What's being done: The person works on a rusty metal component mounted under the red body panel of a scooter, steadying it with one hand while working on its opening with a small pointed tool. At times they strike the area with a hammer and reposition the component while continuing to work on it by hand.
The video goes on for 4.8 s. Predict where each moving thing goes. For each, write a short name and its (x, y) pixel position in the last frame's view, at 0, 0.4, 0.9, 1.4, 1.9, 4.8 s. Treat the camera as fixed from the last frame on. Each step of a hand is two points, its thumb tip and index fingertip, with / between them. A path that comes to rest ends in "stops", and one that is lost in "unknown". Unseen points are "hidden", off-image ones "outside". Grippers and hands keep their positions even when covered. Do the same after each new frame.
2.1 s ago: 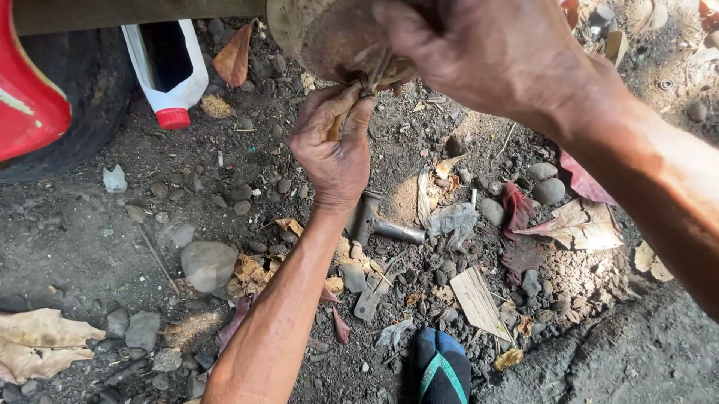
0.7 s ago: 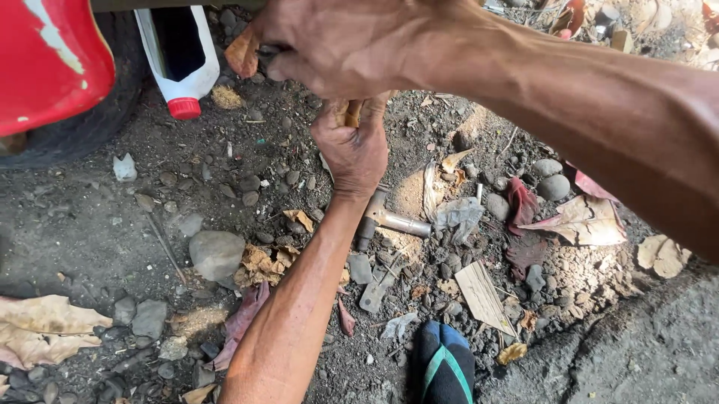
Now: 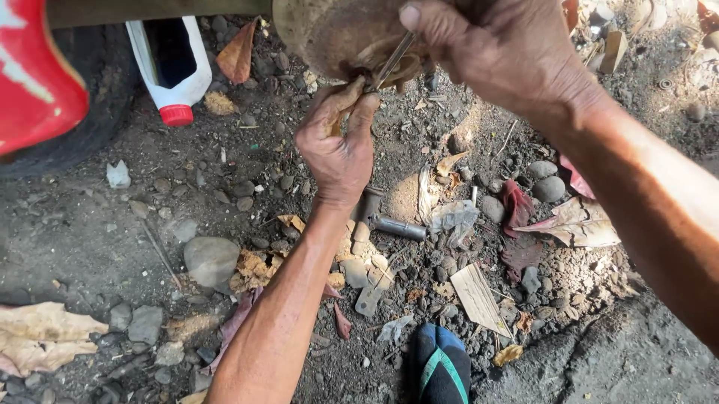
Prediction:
slim metal wrench: (394, 57) (367, 83) (371, 74) (376, 64) (381, 55) hidden
left hand: (378, 103)/(366, 90) (375, 103)/(367, 92) (358, 110)/(362, 129) (366, 95)/(358, 87) (368, 100)/(353, 82) (372, 98)/(368, 89)
right hand: (404, 23)/(410, 37) (340, 58)/(368, 52) (314, 65)/(308, 86) (258, 69)/(256, 63) (387, 12)/(401, 24) (288, 67)/(304, 47)

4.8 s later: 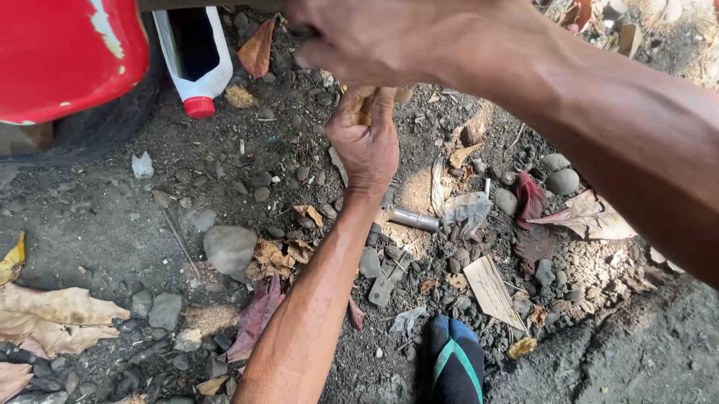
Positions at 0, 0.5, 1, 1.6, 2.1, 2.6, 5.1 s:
slim metal wrench: hidden hidden hidden (397, 67) (404, 58) (411, 48) hidden
left hand: (397, 93)/(393, 84) (390, 91)/(384, 87) (390, 93)/(377, 72) (400, 98)/(391, 77) (390, 91)/(383, 83) (397, 92)/(385, 73) (396, 94)/(391, 84)
right hand: (321, 62)/(336, 44) (313, 54)/(324, 53) unknown

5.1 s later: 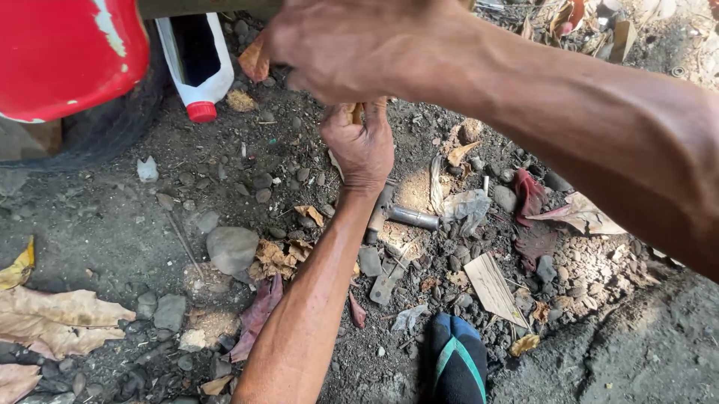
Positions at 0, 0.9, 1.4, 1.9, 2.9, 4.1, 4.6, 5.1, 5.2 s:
slim metal wrench: hidden (391, 54) (414, 51) hidden hidden hidden hidden (415, 55) (418, 58)
left hand: (389, 91)/(384, 82) (386, 90)/(379, 76) (394, 88)/(385, 78) (393, 82)/(387, 81) (389, 88)/(380, 74) (387, 92)/(385, 101) (381, 94)/(374, 77) (392, 97)/(385, 80) (394, 101)/(388, 85)
right hand: (317, 76)/(328, 80) (366, 24)/(380, 40) (426, 18)/(419, 29) (325, 57)/(342, 57) unknown

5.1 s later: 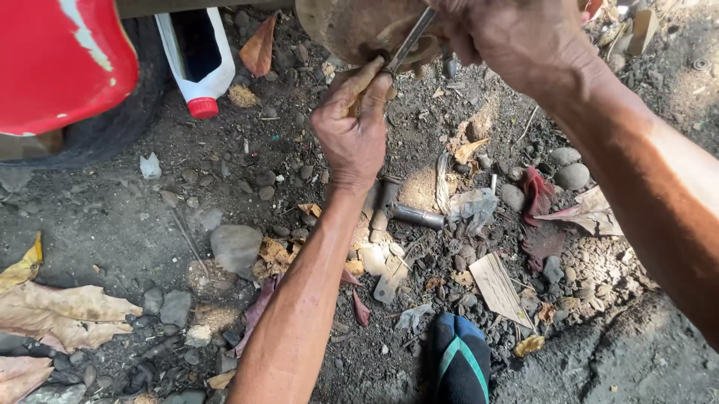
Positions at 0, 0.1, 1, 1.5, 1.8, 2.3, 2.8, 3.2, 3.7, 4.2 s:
left hand: (389, 83)/(382, 66) (392, 87)/(385, 71) (392, 75)/(381, 93) (386, 82)/(380, 95) (382, 75)/(378, 96) (385, 74)/(378, 64) (392, 76)/(383, 64) (393, 77)/(385, 67) (396, 73)/(384, 67) (394, 79)/(384, 61)
right hand: outside/(431, 13) outside/(427, 18) (370, 64)/(344, 41) (341, 43)/(322, 47) (280, 68)/(286, 63) (292, 37)/(288, 23) outside (366, 52)/(371, 37) (302, 64)/(305, 54) (353, 23)/(376, 11)

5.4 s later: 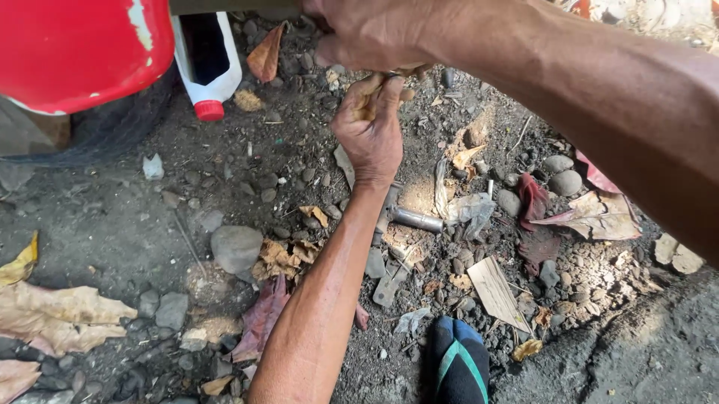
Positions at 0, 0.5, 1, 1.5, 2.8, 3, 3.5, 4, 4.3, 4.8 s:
slim metal wrench: hidden (425, 46) (408, 59) hidden (391, 57) (388, 62) (401, 53) (418, 42) (433, 32) (425, 36)
left hand: (403, 88)/(392, 76) (408, 86)/(399, 71) (410, 88)/(402, 75) (403, 84)/(398, 79) (402, 77)/(396, 64) (399, 78)/(389, 63) (402, 84)/(396, 83) (402, 76)/(394, 57) (409, 79)/(402, 63) (404, 79)/(400, 76)
right hand: (321, 55)/(329, 40) outside/(440, 23) (394, 30)/(394, 36) (363, 28)/(370, 44) (338, 43)/(343, 33) (338, 48)/(334, 42) (311, 38)/(320, 43) unknown

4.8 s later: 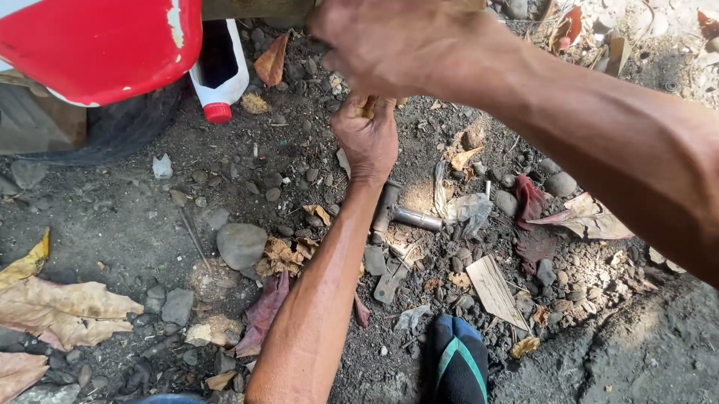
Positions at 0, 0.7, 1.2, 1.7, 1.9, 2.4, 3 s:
right hand: (369, 25)/(396, 19) (413, 14)/(426, 40) (419, 26)/(414, 37) (350, 84)/(352, 72) (335, 50)/(351, 52) (432, 19)/(439, 47) (335, 67)/(335, 44)

